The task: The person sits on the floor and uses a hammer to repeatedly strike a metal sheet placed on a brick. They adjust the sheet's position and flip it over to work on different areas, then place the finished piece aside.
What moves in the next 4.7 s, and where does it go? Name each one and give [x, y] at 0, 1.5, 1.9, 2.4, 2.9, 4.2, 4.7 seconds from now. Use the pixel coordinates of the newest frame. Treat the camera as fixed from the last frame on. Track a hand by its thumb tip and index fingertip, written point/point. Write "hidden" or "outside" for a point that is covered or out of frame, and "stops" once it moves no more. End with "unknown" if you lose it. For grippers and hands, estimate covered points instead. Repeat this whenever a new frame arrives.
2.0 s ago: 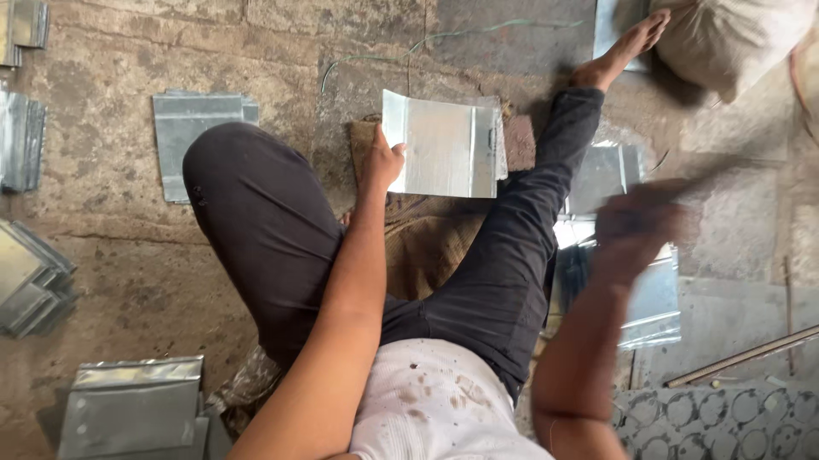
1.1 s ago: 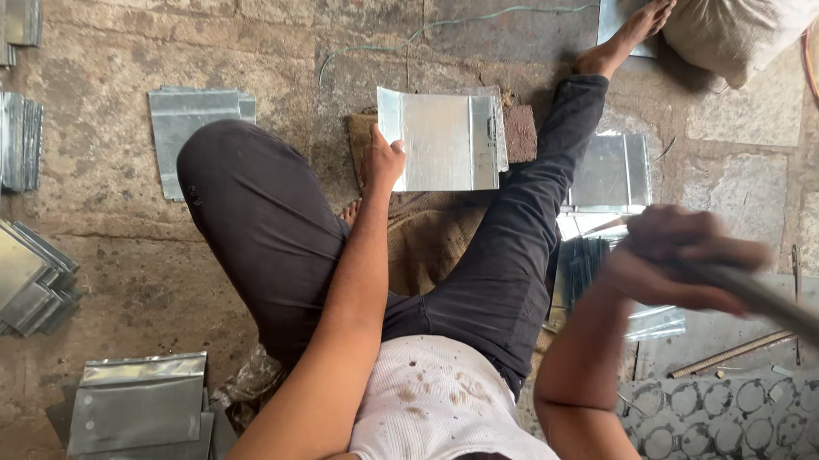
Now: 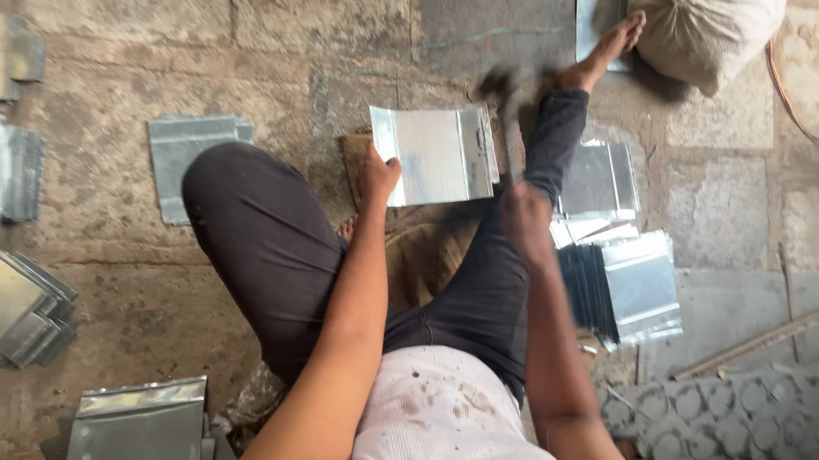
hammer: [512, 138] [596, 103] [519, 147] [728, 172] [550, 108] [565, 118] [493, 173]
metal sheet with creased edges: [433, 156] [431, 160] [431, 156] [437, 161] [433, 161] [438, 138] [424, 142]
left hand: [396, 159]/[368, 142] [398, 163]/[369, 145] [394, 159]/[366, 140] [399, 161]/[374, 142] [397, 160]/[373, 142] [398, 147]/[373, 129] [386, 139]/[359, 121]
right hand: [522, 190]/[508, 210] [591, 164]/[579, 158] [509, 188]/[509, 185] [648, 191]/[611, 174] [547, 167]/[527, 188] [556, 198]/[535, 213] [495, 214]/[486, 230]

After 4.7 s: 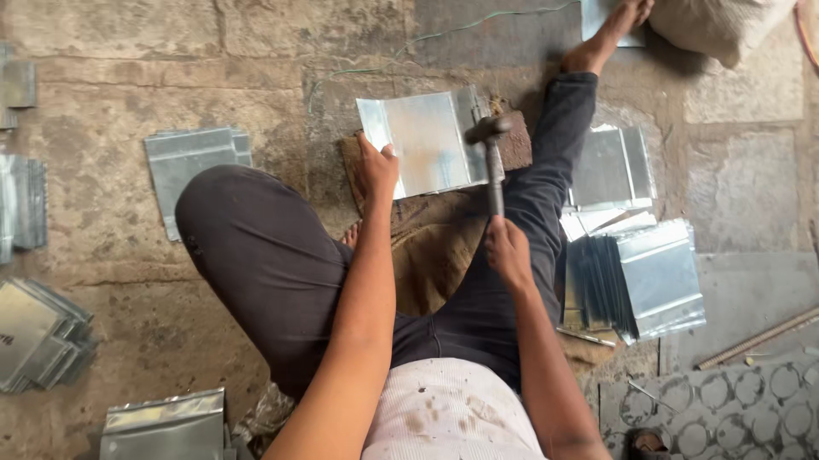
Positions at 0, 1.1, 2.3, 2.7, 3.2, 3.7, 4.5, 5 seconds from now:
hammer: [494, 172] [507, 174] [509, 206] [513, 200] [512, 199] [518, 191] [492, 197] [712, 311]
metal sheet with creased edges: [424, 142] [424, 140] [441, 144] [435, 138] [432, 140] [422, 126] stops
left hand: [385, 143]/[356, 127] [382, 142]/[358, 133] [406, 159]/[418, 149] [382, 175]/[412, 147] [407, 168]/[358, 155] [389, 149]/[364, 146] [388, 121]/[366, 139] [394, 116]/[367, 130]
right hand: [498, 215]/[490, 232] [505, 222]/[497, 241] [525, 229]/[498, 249] [527, 225]/[500, 245] [519, 226]/[499, 246] [511, 234]/[503, 245] [489, 226]/[488, 240] [633, 290]/[600, 245]

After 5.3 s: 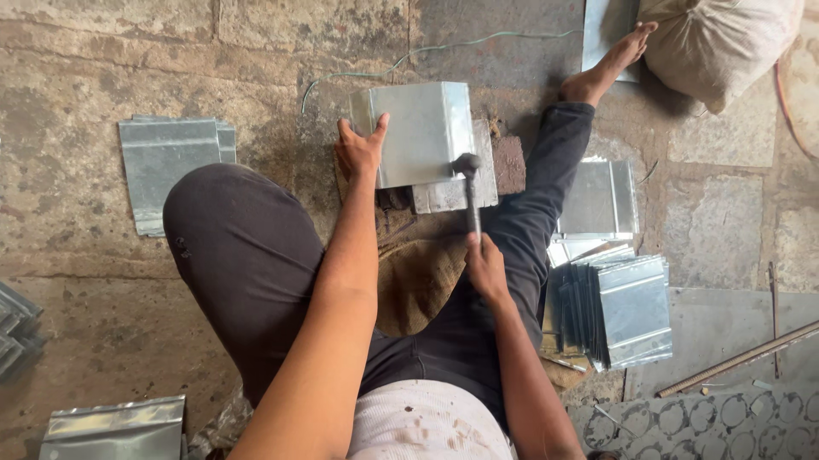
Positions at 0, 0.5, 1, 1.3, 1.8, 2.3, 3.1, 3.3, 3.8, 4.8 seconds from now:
hammer: [471, 202] [690, 347] [741, 239] [532, 218] [751, 365] [641, 176] [658, 205] [644, 335] [766, 268] [589, 265]
metal sheet with creased edges: [412, 134] [424, 149] [430, 157] [426, 160] [425, 164] [425, 164] [428, 165] [427, 166] [427, 166] [420, 180]
left hand: [389, 119]/[351, 124] [400, 129]/[363, 134] [398, 137]/[359, 141] [395, 140]/[363, 149] [396, 142]/[362, 148] [397, 143]/[359, 145] [400, 146]/[362, 147] [399, 148]/[365, 153] [399, 151]/[364, 157] [396, 163]/[352, 159]
right hand: [491, 234]/[480, 240] [607, 299]/[581, 263] [669, 291]/[620, 263] [522, 263]/[521, 241] [682, 346]/[639, 280] [591, 256]/[567, 253] [604, 276]/[598, 253] [585, 305]/[567, 246] [703, 289]/[669, 266] [539, 244]/[527, 234]

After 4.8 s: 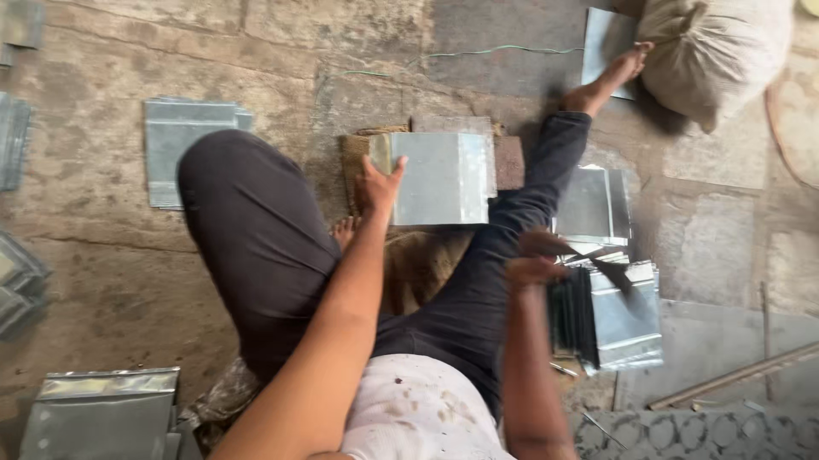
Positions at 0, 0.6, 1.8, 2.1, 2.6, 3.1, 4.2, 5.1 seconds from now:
hammer: [589, 258] [709, 293] [517, 148] [492, 163] [527, 167] [496, 209] [512, 202] [493, 187]
metal sheet with creased edges: [430, 178] [441, 176] [440, 163] [436, 157] [435, 130] [434, 136] [437, 155] [428, 146]
left hand: [408, 160]/[366, 155] [415, 156]/[381, 158] [414, 143]/[380, 149] [411, 135]/[377, 143] [405, 111]/[370, 121] [397, 107]/[359, 116] [404, 145]/[376, 130] [423, 179]/[405, 192]
right hand: [541, 236]/[530, 228] [621, 273]/[601, 231] [522, 194]/[519, 203] [502, 197]/[503, 207] [516, 223]/[509, 239] [497, 241]/[495, 251] [498, 230]/[493, 243] [487, 234]/[501, 222]

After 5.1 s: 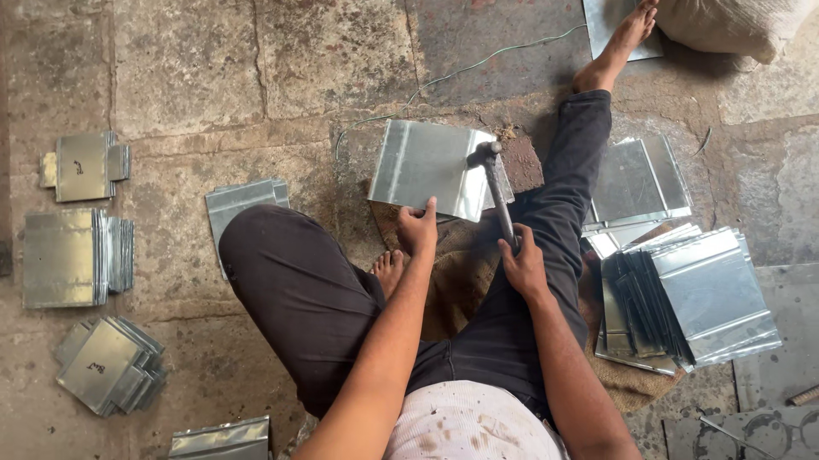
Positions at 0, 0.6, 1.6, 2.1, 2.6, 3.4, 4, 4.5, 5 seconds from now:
hammer: [496, 194] [484, 207] [494, 210] [502, 190] [538, 204] [498, 208] [561, 215] [733, 256] [635, 121]
metal sheet with creased edges: [430, 170] [430, 172] [431, 168] [439, 168] [435, 159] [437, 161] [443, 169] [448, 172] [449, 178]
left hand: [433, 201]/[420, 217] [451, 175]/[450, 150] [438, 152]/[413, 131] [408, 163]/[383, 175] [400, 151]/[377, 162] [401, 155]/[378, 163] [408, 161]/[387, 169] [412, 170]/[391, 177] [410, 171]/[390, 179]
right hand: [500, 241]/[513, 226] [499, 255]/[505, 241] [496, 243]/[503, 247] [512, 221]/[503, 239] [534, 245]/[530, 244] [510, 234]/[510, 242] [554, 244]/[551, 236] [663, 265]/[630, 226] [612, 195]/[586, 205]

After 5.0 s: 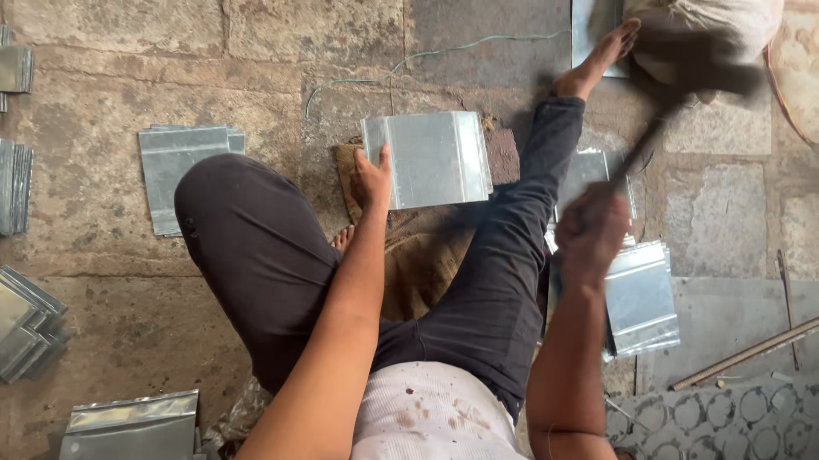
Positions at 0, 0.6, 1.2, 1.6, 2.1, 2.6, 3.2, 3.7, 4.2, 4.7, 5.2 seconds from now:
hammer: [646, 138] [550, 150] [500, 156] [716, 263] [698, 118] [505, 147] [485, 143] [510, 149] [512, 161] [485, 170] [505, 171]
metal sheet with creased edges: [425, 160] [429, 164] [427, 163] [428, 166] [431, 171] [431, 167] [428, 161] [427, 153] [423, 142] [414, 133] [415, 125]
left hand: [387, 145]/[361, 151] [392, 147]/[368, 155] [389, 148]/[367, 158] [388, 153]/[368, 161] [391, 153]/[373, 165] [391, 151]/[369, 161] [388, 145]/[369, 159] [383, 132]/[370, 150] [381, 122]/[368, 140] [376, 115]/[360, 131] [369, 111]/[353, 127]
right hand: [613, 205]/[582, 210] [539, 202]/[529, 211] [507, 196]/[504, 214] [642, 248]/[622, 214] [635, 194]/[609, 184] [509, 192]/[502, 210] [493, 183]/[490, 195] [509, 195]/[499, 210] [497, 197]/[492, 208] [493, 210]/[487, 223] [512, 224]/[504, 242]

